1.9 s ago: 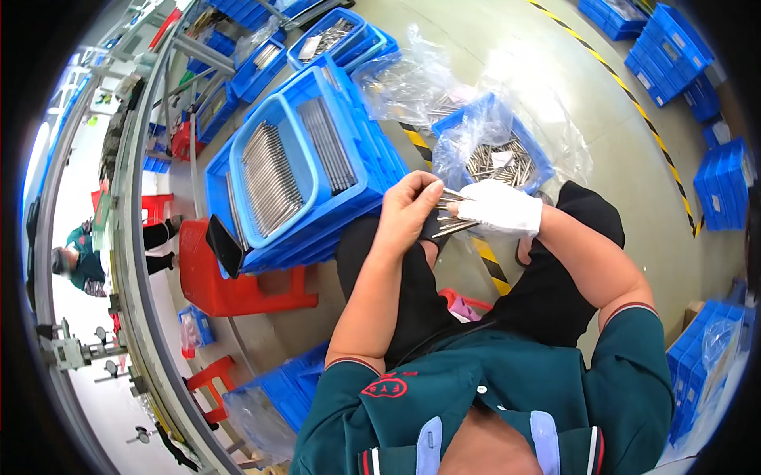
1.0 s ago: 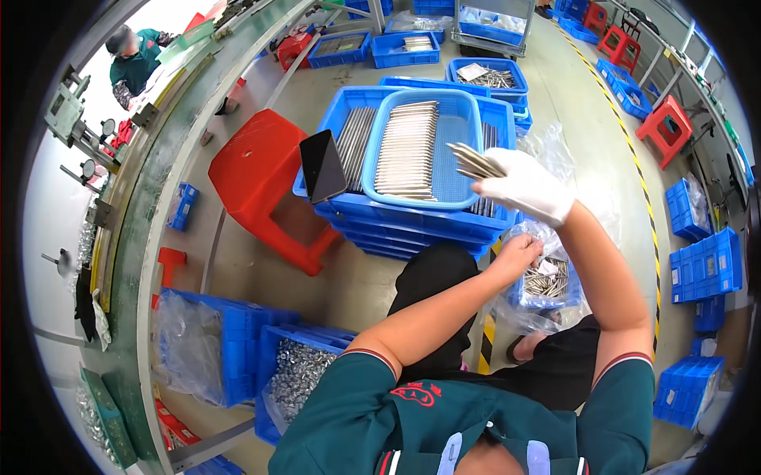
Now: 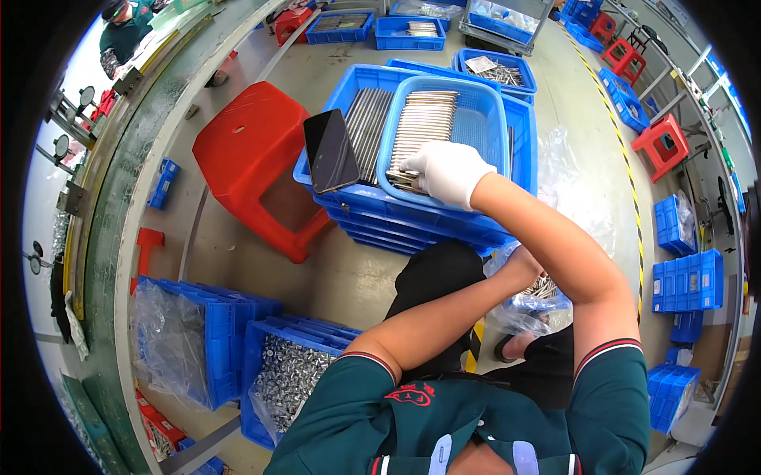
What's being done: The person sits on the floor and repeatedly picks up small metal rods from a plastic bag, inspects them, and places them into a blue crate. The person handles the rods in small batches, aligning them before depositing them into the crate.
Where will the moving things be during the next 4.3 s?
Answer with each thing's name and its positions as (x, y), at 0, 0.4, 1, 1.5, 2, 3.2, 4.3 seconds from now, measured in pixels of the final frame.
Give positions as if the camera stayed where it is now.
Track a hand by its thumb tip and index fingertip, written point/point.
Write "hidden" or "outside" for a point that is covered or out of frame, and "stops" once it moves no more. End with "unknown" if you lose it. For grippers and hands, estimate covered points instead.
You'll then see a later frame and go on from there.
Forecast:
left hand: (554, 251)/(552, 253) (554, 254)/(554, 238) (555, 253)/(553, 262) (551, 256)/(551, 262) (551, 261)/(553, 260) (558, 264)/(550, 270) (557, 268)/(549, 276)
right hand: (426, 178)/(414, 172) (424, 172)/(411, 167) (458, 156)/(449, 152) (460, 164)/(452, 153) (460, 179)/(451, 157) (677, 372)/(679, 354) (677, 353)/(679, 337)

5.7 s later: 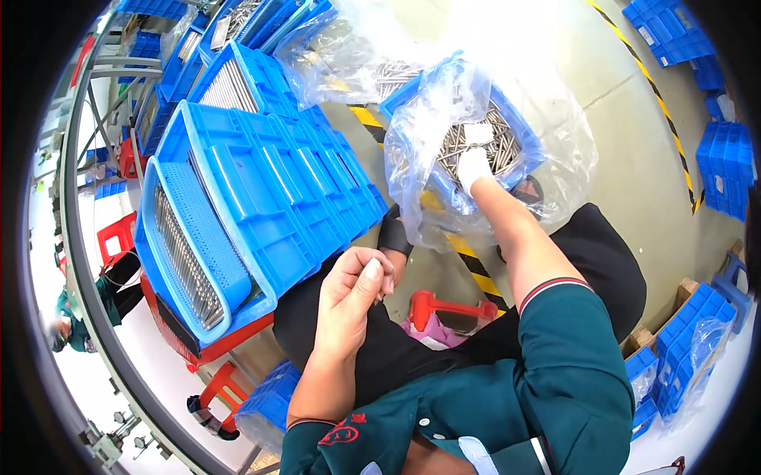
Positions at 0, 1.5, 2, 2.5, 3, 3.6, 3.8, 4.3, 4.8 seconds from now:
bundle of metal rods: hidden (477, 162) (485, 141) (457, 209) (410, 229) (382, 228) (381, 234) (384, 231) (397, 226)
left hand: (374, 261)/(387, 266) (379, 264)/(394, 270) (373, 252)/(392, 262) (381, 180)/(403, 181) (386, 190)/(401, 193) (329, 190)/(348, 190) (321, 196)/(340, 196) (299, 220)/(327, 220) (322, 230)/(349, 238)
right hand: (465, 165)/(467, 163) (482, 161)/(485, 161) (490, 153)/(495, 152) (483, 223)/(494, 218) (424, 260)/(417, 229) (392, 243)/(408, 240) (390, 247)/(400, 256) (388, 247)/(407, 242) (409, 244)/(433, 226)

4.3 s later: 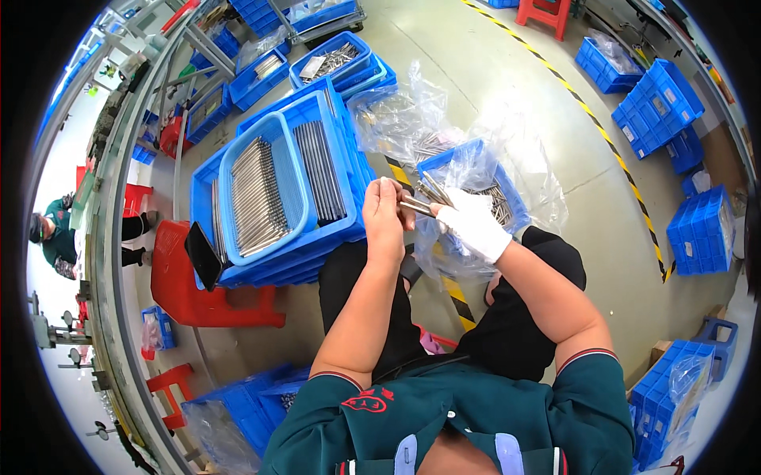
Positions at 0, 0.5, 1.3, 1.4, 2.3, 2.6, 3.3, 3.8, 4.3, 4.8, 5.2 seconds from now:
bundle of metal rods: (433, 201) (444, 194) (454, 193) (453, 193) (448, 202) (441, 215) (442, 218) (442, 222) (443, 225) (442, 236) (447, 232)
left hand: (386, 180)/(400, 188) (399, 189)/(413, 198) (406, 194)/(412, 197) (404, 192)/(413, 196) (410, 199)/(414, 203) (418, 200)/(424, 202) (428, 213)/(428, 212) (420, 207)/(422, 208) (417, 205)/(419, 210) (417, 208)/(420, 213) (407, 198)/(414, 207)
right hand: (435, 208)/(442, 216) (451, 200)/(462, 201) (456, 200)/(467, 200) (455, 202)/(465, 201) (455, 208)/(462, 211) (445, 215)/(455, 222) (444, 218)/(456, 221) (443, 224)/(454, 225) (444, 226)/(454, 226) (444, 235)/(455, 235) (445, 232)/(454, 229)

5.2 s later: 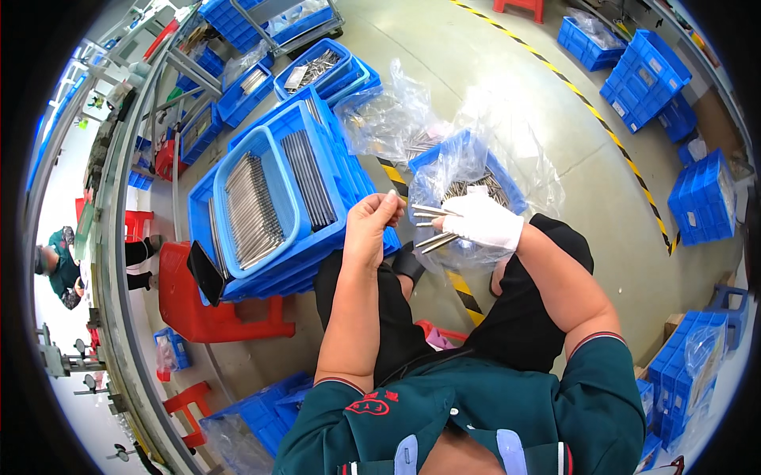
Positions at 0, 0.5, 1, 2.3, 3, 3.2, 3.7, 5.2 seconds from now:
bundle of metal rods: (438, 226) (428, 243) (444, 194) (419, 235) (440, 189) (440, 186) (435, 196) (434, 209)
left hand: (395, 196)/(403, 204) (438, 203)/(444, 214) (415, 191)/(436, 181) (415, 187)/(408, 189) (379, 186)/(394, 196) (383, 187)/(397, 196) (398, 194)/(412, 199) (406, 203)/(410, 208)
right hand: (435, 226)/(445, 222) (417, 258)/(423, 260) (434, 179)/(434, 180) (416, 233)/(418, 245) (445, 196)/(445, 206) (444, 198)/(447, 205) (441, 205)/(452, 204) (440, 217)/(447, 216)

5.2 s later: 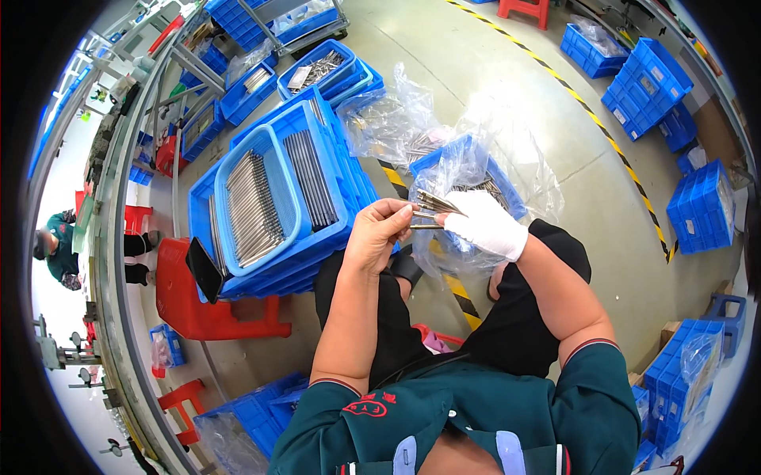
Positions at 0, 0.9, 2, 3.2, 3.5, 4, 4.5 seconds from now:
bundle of metal rods: (435, 211) (435, 211) (434, 219) (434, 225) (434, 228) (438, 222) (445, 218)
left hand: (408, 205)/(412, 210) (404, 205)/(414, 206) (419, 212)/(416, 213) (411, 217)/(414, 222) (413, 221)/(414, 222) (414, 213)/(417, 218) (399, 206)/(402, 207)

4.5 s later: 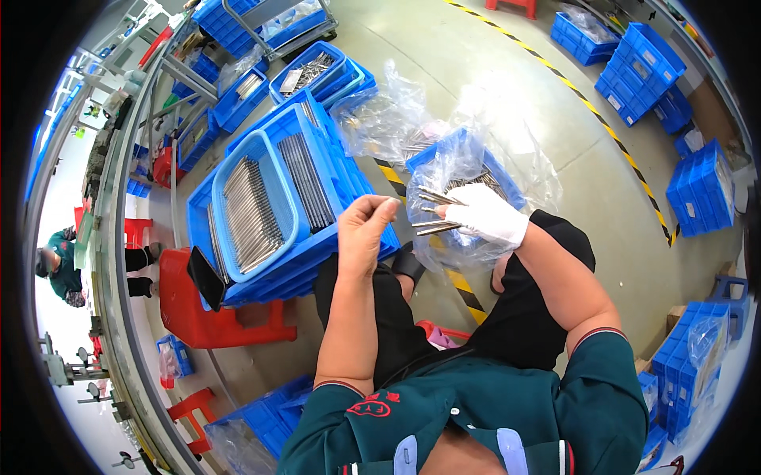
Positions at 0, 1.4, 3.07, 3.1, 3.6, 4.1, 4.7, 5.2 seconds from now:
bundle of metal rods: (442, 213) (435, 241) (248, 222) (248, 222) (248, 221) (251, 220) hidden hidden
left hand: (396, 203)/(399, 204) (414, 224)/(413, 220) (429, 199)/(437, 205) (427, 199)/(436, 204) (421, 203)/(429, 211) (416, 195)/(424, 186) (428, 210)/(436, 200) (426, 213)/(423, 197)
right hand: (437, 216)/(445, 222) (432, 241)/(449, 248) (255, 222)/(259, 210) (254, 223)/(259, 212) (255, 225)/(249, 216) (254, 218)/(252, 217) (260, 189)/(260, 186) (256, 203)/(257, 194)

